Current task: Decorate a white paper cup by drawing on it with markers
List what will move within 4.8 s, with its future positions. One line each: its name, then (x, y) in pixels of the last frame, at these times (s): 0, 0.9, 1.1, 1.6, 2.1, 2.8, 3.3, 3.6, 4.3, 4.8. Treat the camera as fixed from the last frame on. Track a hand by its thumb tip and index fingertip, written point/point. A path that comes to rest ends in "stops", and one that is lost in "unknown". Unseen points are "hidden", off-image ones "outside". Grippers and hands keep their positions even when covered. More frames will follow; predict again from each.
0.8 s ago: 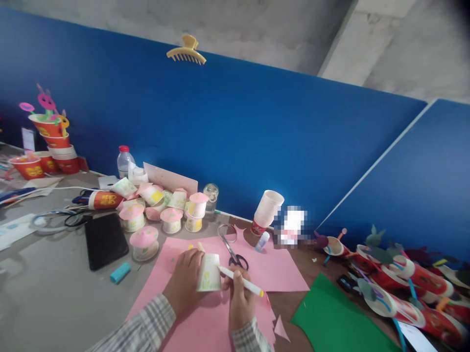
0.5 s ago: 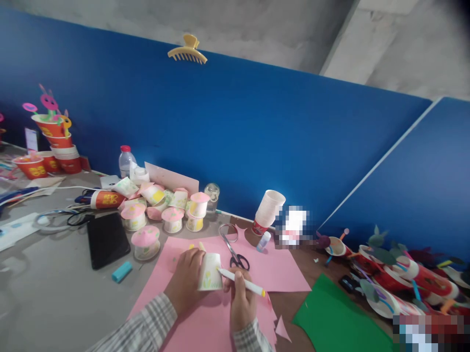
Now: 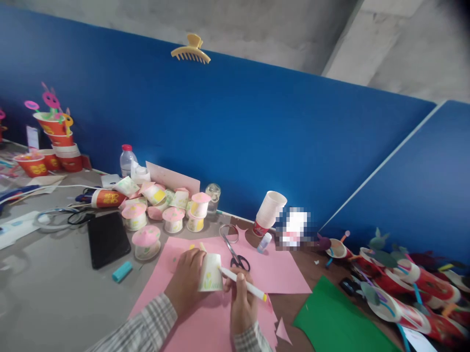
white marker with yellow end: (244, 285) (240, 285) (241, 284) (246, 285) (240, 291) (237, 292) (237, 293) (238, 293) (241, 290) (242, 288)
right hand: (242, 276)/(230, 273) (237, 277)/(226, 273) (239, 276)/(227, 276) (243, 277)/(231, 277) (238, 281)/(225, 279) (233, 282)/(222, 282) (232, 282)/(222, 279) (233, 282)/(222, 281) (238, 279)/(227, 284) (240, 279)/(228, 284)

